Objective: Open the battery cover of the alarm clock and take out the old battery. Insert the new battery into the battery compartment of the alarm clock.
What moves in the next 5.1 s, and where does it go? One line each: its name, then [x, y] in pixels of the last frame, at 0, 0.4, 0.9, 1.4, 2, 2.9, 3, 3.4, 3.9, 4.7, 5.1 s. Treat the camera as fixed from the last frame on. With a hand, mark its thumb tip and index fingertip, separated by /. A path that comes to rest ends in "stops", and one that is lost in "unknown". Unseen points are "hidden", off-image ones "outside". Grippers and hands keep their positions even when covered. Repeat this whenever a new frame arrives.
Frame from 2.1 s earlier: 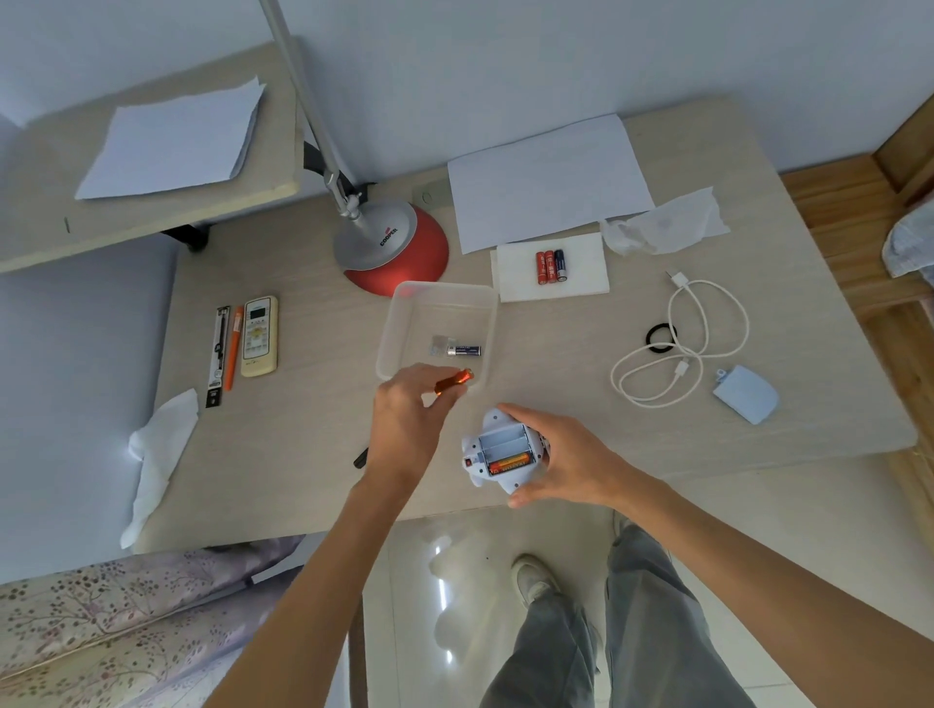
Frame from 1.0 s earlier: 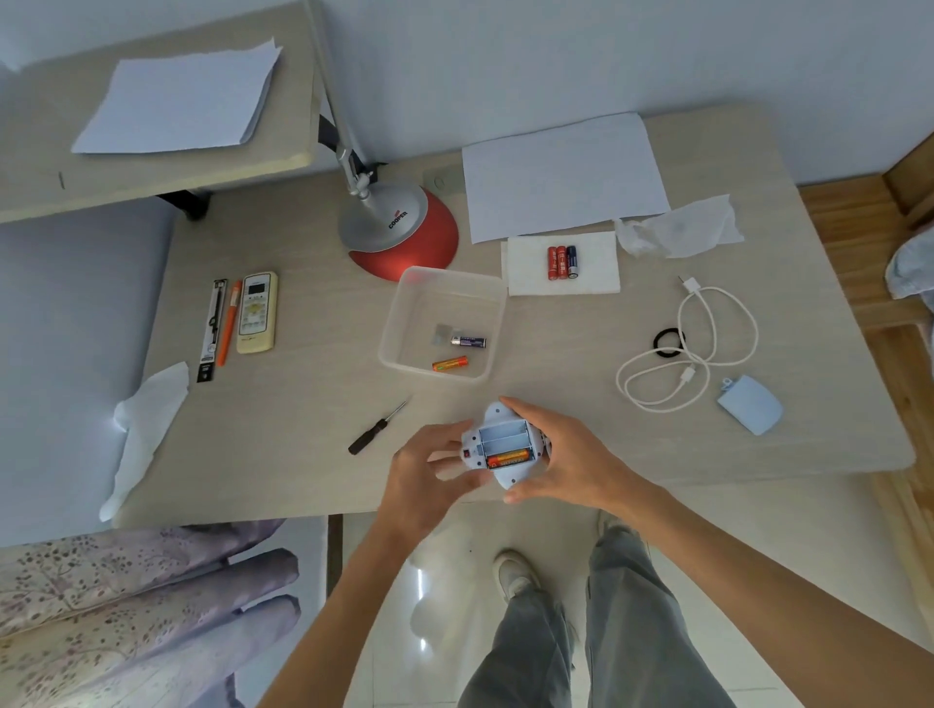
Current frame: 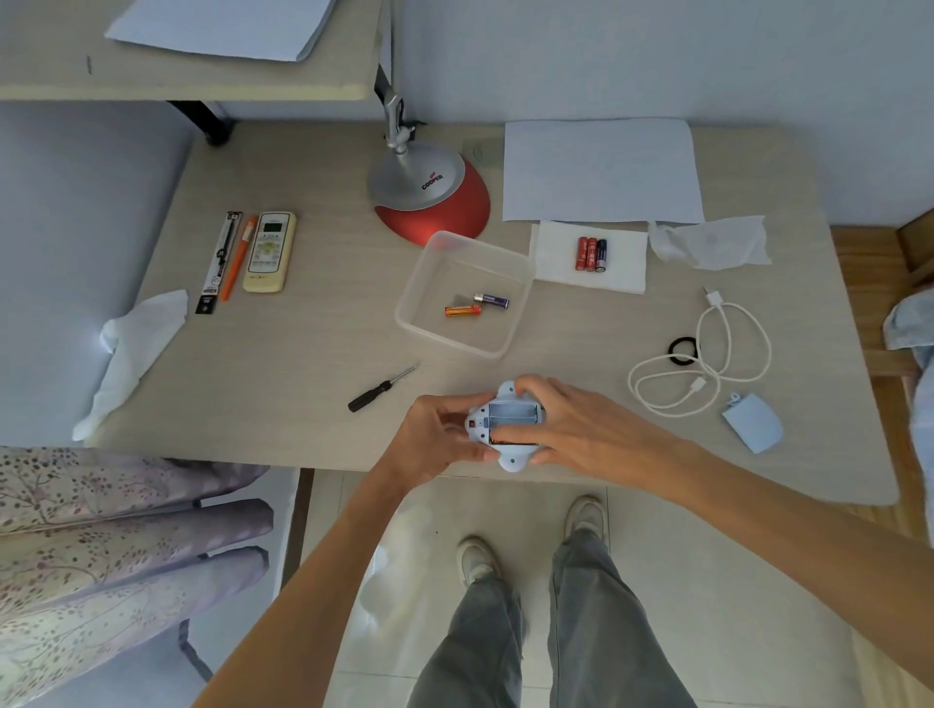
pale blue alarm clock: [509, 425] [509, 426] [511, 427] [507, 424] [511, 426] [510, 427] [510, 427] [510, 429] [547, 421] [552, 415] [548, 412]
orange battery: hidden hidden hidden [508, 437] [497, 342] [472, 330] stops
left hand: [498, 452]/[495, 394] [496, 453]/[497, 395] [496, 455]/[495, 397] [496, 451]/[495, 396] [495, 457]/[490, 397] [493, 457]/[490, 398] [493, 456]/[489, 397] [494, 456]/[492, 401] [532, 448]/[527, 392] [529, 398]/[540, 351] [576, 268]/[575, 229]
right hand: [542, 451]/[497, 427] [537, 446]/[502, 409] [525, 445]/[501, 404] [504, 446]/[505, 428] [489, 351]/[497, 347] [490, 307]/[495, 303] [529, 324]/[529, 315] [514, 467]/[511, 398] [554, 452]/[557, 395] [541, 457]/[554, 375] [542, 452]/[554, 374]

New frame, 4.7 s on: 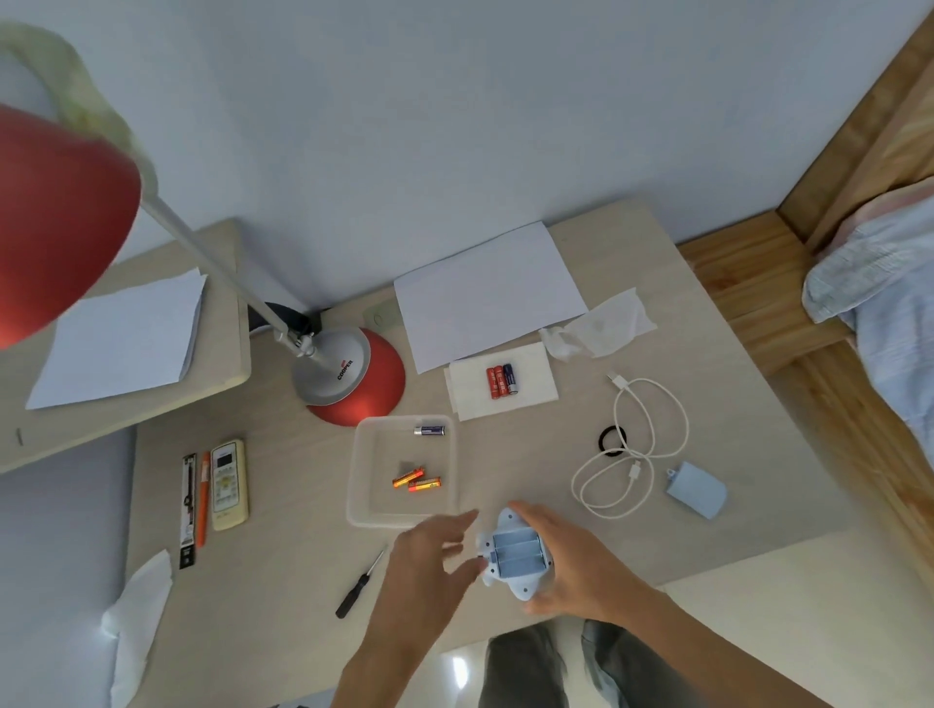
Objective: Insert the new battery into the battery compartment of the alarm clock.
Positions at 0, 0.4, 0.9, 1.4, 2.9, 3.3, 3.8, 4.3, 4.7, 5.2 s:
red battery: [492, 382] [492, 382] [486, 382] [481, 505] [522, 532] stops
left hand: [483, 560]/[478, 508] [493, 396]/[481, 359] [498, 399]/[482, 373] [474, 522]/[481, 490] [509, 544]/[509, 533] [512, 533]/[500, 514] [513, 532]/[505, 512] [534, 591]/[501, 519] [536, 585]/[507, 524] [535, 579]/[506, 522]
right hand: [520, 602]/[505, 513] [519, 596]/[505, 514] [518, 597]/[506, 514] [522, 597]/[503, 516] [516, 598]/[503, 512] [516, 598]/[504, 508] [517, 596]/[503, 505] [512, 600]/[503, 509] [542, 458]/[527, 415] [513, 402]/[512, 378]

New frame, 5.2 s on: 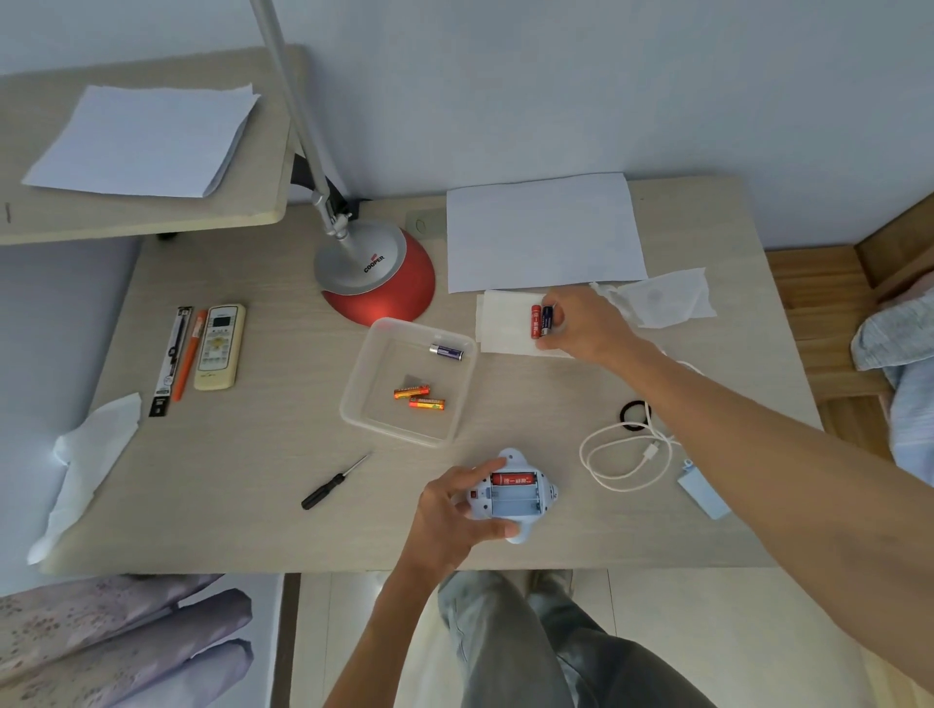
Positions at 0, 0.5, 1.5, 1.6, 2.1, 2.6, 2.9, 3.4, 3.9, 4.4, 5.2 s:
dark blue battery: [547, 320] [551, 417] [510, 492] [510, 494] [507, 493] [515, 494] [515, 494] [513, 493] hidden hidden [500, 495]
red battery: [536, 321] [536, 321] [536, 321] [536, 321] [536, 321] [536, 321] [535, 317] [532, 367] [504, 494] [506, 505] [502, 510]
right hand: [540, 350]/[547, 325] [557, 422]/[543, 423] [528, 488]/[530, 496] [527, 490]/[528, 496] [521, 492]/[521, 496] [547, 340]/[558, 314] [527, 324]/[536, 301] [529, 368]/[528, 356] [508, 504]/[499, 487] [499, 506]/[498, 505] [514, 493]/[511, 507]

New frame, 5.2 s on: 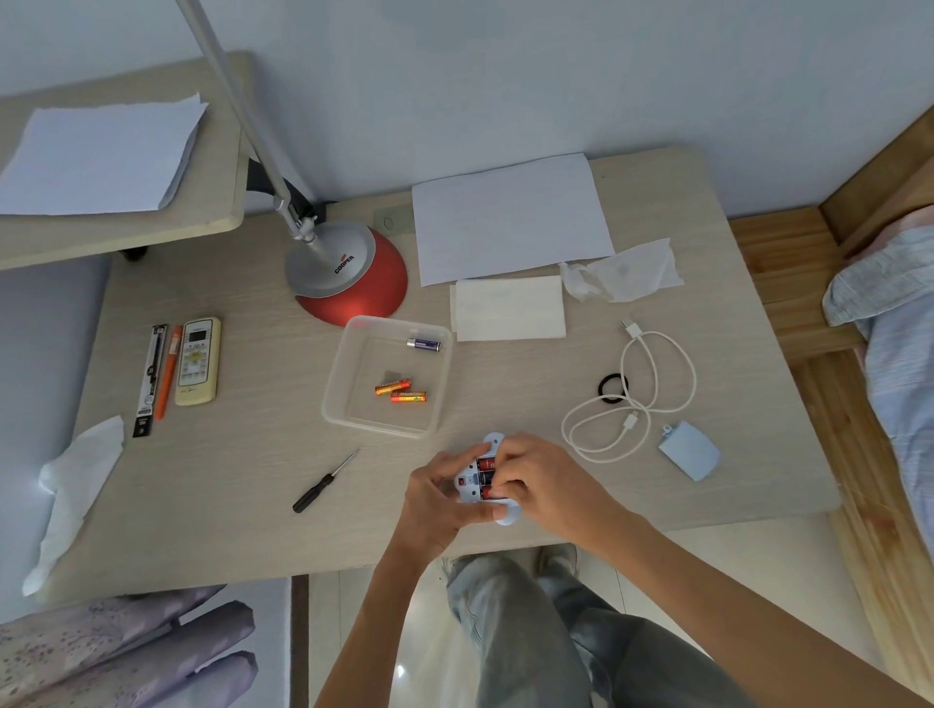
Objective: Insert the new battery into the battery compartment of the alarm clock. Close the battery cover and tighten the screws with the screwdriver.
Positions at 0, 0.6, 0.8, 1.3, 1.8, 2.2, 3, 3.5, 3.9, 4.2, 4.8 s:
pale blue alarm clock: [489, 479] [492, 479] [499, 477] [497, 479] [498, 480] [510, 492] [483, 484] [478, 480] [484, 481] [493, 480] [501, 482]
red battery: [487, 464] [493, 462] [500, 461] [498, 463] [500, 464] [507, 469] [485, 470] [481, 466] [489, 466] [498, 465] [501, 468]
pale blue battery cover: [689, 450] [689, 450] [689, 450] [689, 450] [689, 450] [689, 450] [693, 450] [686, 458] [700, 409] [567, 373] [462, 484]
left hand: [505, 509]/[485, 447] [502, 508]/[486, 449] [499, 508]/[486, 451] [500, 509]/[486, 453] [503, 512]/[488, 452] [555, 473]/[562, 414] [630, 428]/[684, 429] [663, 464]/[713, 449] [672, 418]/[727, 394] [548, 391]/[584, 344] [465, 509]/[469, 450]
right hand: [502, 476]/[501, 489] [508, 477]/[503, 475] [523, 482]/[521, 427] [502, 505]/[502, 452] [501, 504]/[504, 456] [511, 505]/[508, 461] [516, 502]/[515, 470] [508, 510]/[513, 466] [511, 502]/[516, 468] [503, 498]/[510, 463] [510, 506]/[511, 469]

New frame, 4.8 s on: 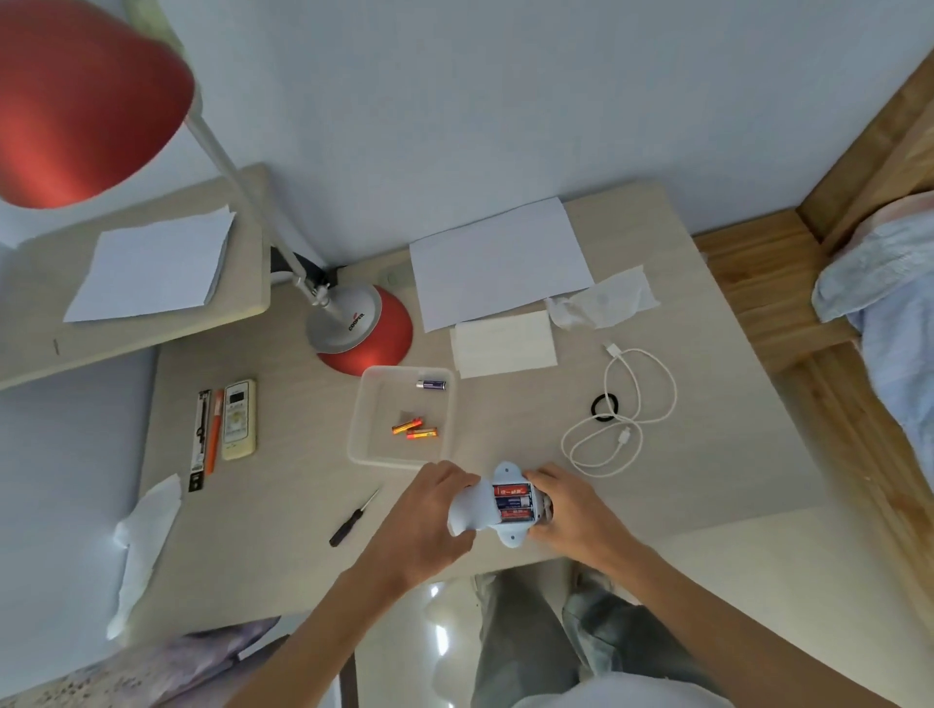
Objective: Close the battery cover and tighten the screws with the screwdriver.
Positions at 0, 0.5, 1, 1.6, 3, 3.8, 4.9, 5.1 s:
pale blue battery cover: [473, 508] [504, 510] [510, 505] [515, 508] [513, 502] [511, 508] stops
left hand: [478, 530]/[477, 477] [508, 535]/[510, 486] [514, 522]/[514, 475] [519, 528]/[512, 464] [521, 531]/[506, 470] [498, 504]/[491, 495] [485, 519]/[477, 503] [403, 533]/[385, 511]
right hand: [522, 525]/[520, 491] [521, 528]/[521, 490] [518, 529]/[520, 488] [519, 529]/[521, 491] [514, 522]/[512, 494] [516, 508]/[514, 485] stops

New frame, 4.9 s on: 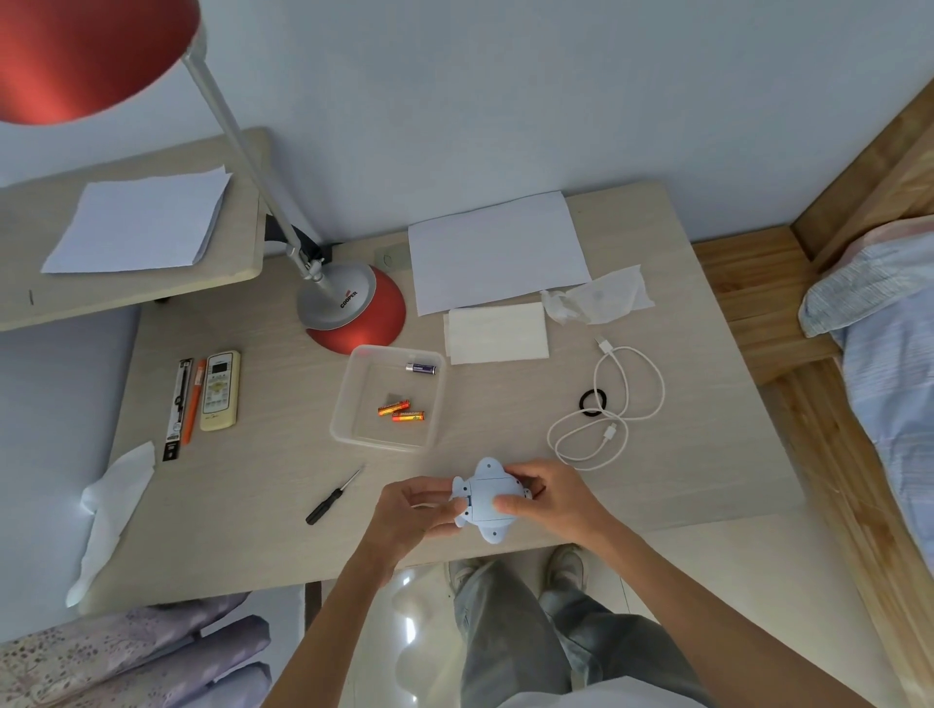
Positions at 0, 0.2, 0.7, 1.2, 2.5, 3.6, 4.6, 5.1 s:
small black-handled screwdriver: [334, 496] [335, 497] [337, 497] [398, 493] [443, 494] [452, 500] stops
left hand: [466, 505]/[458, 489] [382, 514]/[365, 492] [326, 509]/[326, 503] [393, 504]/[396, 491] [439, 498]/[433, 501] [454, 499]/[453, 489] [459, 496]/[441, 504] [450, 500]/[439, 505]

